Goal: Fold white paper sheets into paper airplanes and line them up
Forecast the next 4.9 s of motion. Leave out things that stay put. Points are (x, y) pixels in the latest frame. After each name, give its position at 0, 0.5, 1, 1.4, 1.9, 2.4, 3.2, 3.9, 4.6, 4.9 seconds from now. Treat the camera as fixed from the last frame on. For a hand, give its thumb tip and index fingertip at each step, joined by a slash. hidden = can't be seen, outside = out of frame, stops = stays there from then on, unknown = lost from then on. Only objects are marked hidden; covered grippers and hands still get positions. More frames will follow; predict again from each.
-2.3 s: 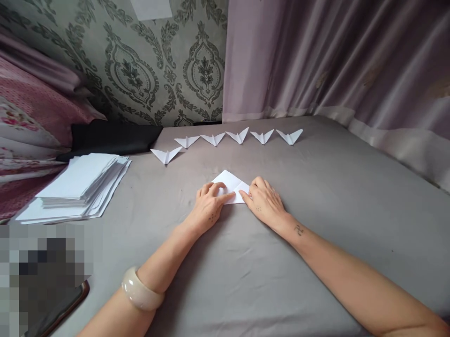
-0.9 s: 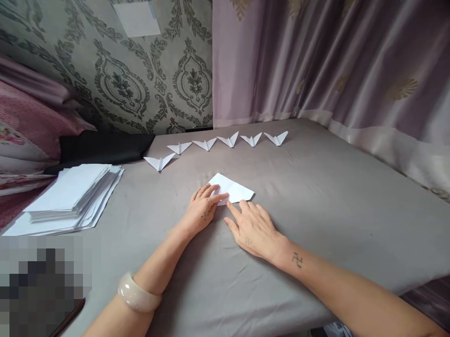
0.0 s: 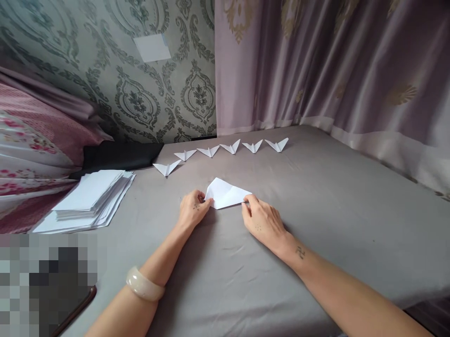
white paper sheet being folded: (226, 194) (220, 192) (221, 200) (218, 198) (221, 196) (225, 195) stops
left hand: (210, 199)/(206, 199) (211, 200)/(196, 182) (223, 216)/(211, 193) (205, 213)/(212, 199) (218, 216)/(224, 218) (223, 210)/(225, 215) (221, 198)/(218, 203) (217, 198)/(218, 194) (218, 198)/(225, 197) (218, 198)/(224, 197)
right hand: (247, 205)/(245, 203) (240, 205)/(234, 200) (229, 201)/(227, 201) (227, 192)/(222, 190) (230, 198)/(224, 200) (243, 205)/(233, 209) (248, 206)/(238, 212) (248, 203)/(237, 209) (250, 205)/(229, 204) (250, 206)/(229, 206)

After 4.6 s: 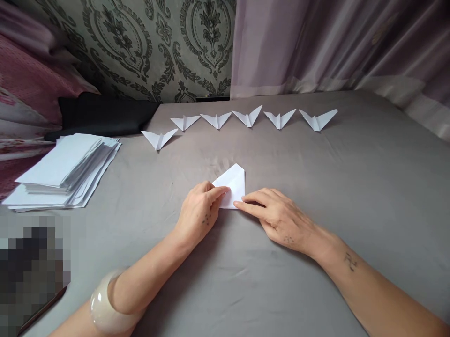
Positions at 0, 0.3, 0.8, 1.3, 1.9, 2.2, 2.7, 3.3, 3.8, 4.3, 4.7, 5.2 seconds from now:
white paper sheet being folded: (232, 187) (232, 188) (231, 189) (230, 188) (228, 186) (220, 189) (219, 191) (218, 195) (227, 191) (231, 187) stops
left hand: (220, 194)/(229, 192) (220, 194)/(229, 192) (220, 194)/(229, 192) (220, 194)/(230, 192) (216, 191)/(217, 184) (246, 227)/(237, 210) (257, 249)/(236, 207) (225, 247)/(213, 211) (206, 201)/(209, 195) (224, 206)/(232, 197) (226, 208)/(231, 198) (223, 203)/(227, 203)
right hand: (264, 211)/(234, 206) (264, 212)/(234, 208) (264, 214)/(241, 215) (237, 203)/(241, 206) (237, 204)/(223, 195) (239, 204)/(223, 194) (237, 202)/(224, 194) (238, 204)/(224, 195) (232, 213)/(229, 203) (236, 213)/(229, 201) (243, 211)/(233, 195) (244, 203)/(231, 197)

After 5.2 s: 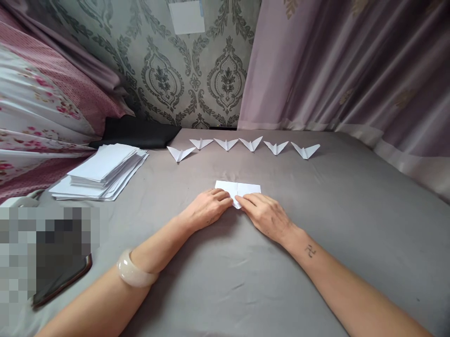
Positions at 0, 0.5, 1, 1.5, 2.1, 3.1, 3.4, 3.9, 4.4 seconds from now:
white paper sheet being folded: (238, 192) (237, 200) (236, 200) (236, 200) (235, 200) (236, 201) (235, 202) (235, 202) (234, 205)
left hand: (230, 205)/(233, 206) (230, 214)/(230, 218) (229, 207)/(229, 214) (230, 209)/(230, 216) (230, 211)/(228, 216) (227, 211)/(227, 212) (225, 211)/(232, 215) (231, 213)/(232, 217) (235, 214)/(233, 209)
right hand: (247, 206)/(236, 202) (243, 214)/(241, 220) (243, 208)/(242, 214) (243, 209)/(242, 216) (242, 209)/(245, 218) (245, 212)/(242, 209) (245, 214)/(234, 213) (244, 217)/(236, 211) (240, 210)/(235, 210)

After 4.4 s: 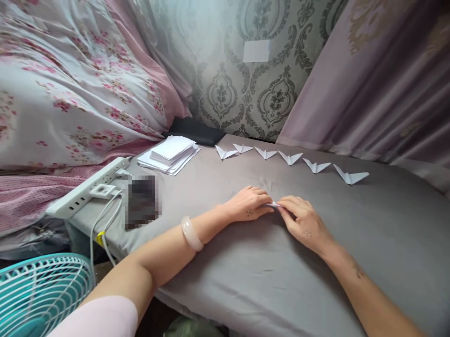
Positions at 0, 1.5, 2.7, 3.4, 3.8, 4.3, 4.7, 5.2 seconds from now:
white paper sheet being folded: (274, 203) (282, 225) (274, 216) (273, 216) (271, 217) (270, 218) stops
left hand: (275, 211)/(271, 207) (277, 204)/(271, 206) (252, 213)/(263, 211) (254, 212)/(259, 214) (253, 214)/(261, 211) (254, 212)/(262, 209) (254, 209)/(263, 208) (257, 205)/(268, 204)
right hand: (280, 208)/(274, 209) (279, 210)/(281, 218) (282, 200)/(278, 203) (275, 202)/(273, 203) (274, 203)/(273, 204) (273, 204)/(270, 208) (278, 206)/(274, 213) (280, 207)/(275, 213)

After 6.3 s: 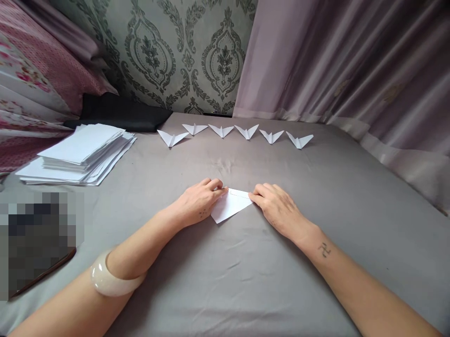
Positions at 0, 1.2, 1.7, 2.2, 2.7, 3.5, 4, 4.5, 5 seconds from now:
white paper sheet being folded: (229, 203) (253, 199) (253, 204) (243, 201) (238, 198) (238, 189) (238, 186) stops
left hand: (216, 196)/(227, 191) (240, 195)/(236, 194) (242, 199)/(237, 199) (231, 196)/(232, 198) (224, 199)/(233, 202) (231, 205)/(228, 208) (232, 200)/(230, 205) (231, 199)/(230, 203) (227, 198)/(230, 203)
right hand: (258, 199)/(254, 204) (255, 183)/(249, 178) (242, 189)/(240, 182) (238, 188)/(245, 166) (242, 198)/(231, 200) (239, 212)/(236, 207) (239, 204)/(237, 209) (240, 196)/(239, 203) (239, 196)/(240, 202)

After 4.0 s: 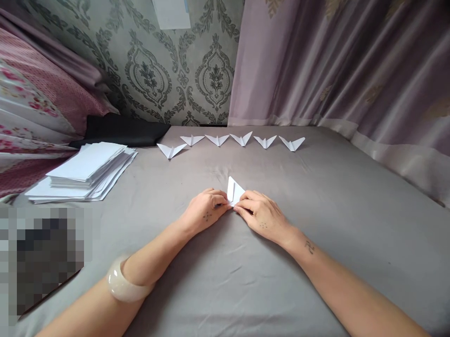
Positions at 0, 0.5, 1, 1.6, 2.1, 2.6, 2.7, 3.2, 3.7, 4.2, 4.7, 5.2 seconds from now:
left hand: (230, 205)/(229, 210) (229, 204)/(229, 208) (225, 204)/(228, 208) (225, 206)/(227, 209) (220, 203)/(229, 209) (217, 212)/(233, 210) (217, 212)/(233, 211) (219, 212)/(236, 205) (220, 212)/(239, 206) (221, 210)/(238, 207) (224, 218)/(231, 216) (220, 216)/(232, 212)
right hand: (237, 208)/(236, 214) (238, 201)/(237, 207) (237, 201)/(238, 206) (237, 201)/(239, 204) (236, 201)/(229, 205) (243, 198)/(240, 203) (246, 200)/(246, 206) (245, 201)/(248, 207) (253, 201)/(253, 204) (259, 205)/(261, 208) (247, 206)/(234, 209) (233, 220)/(232, 205)

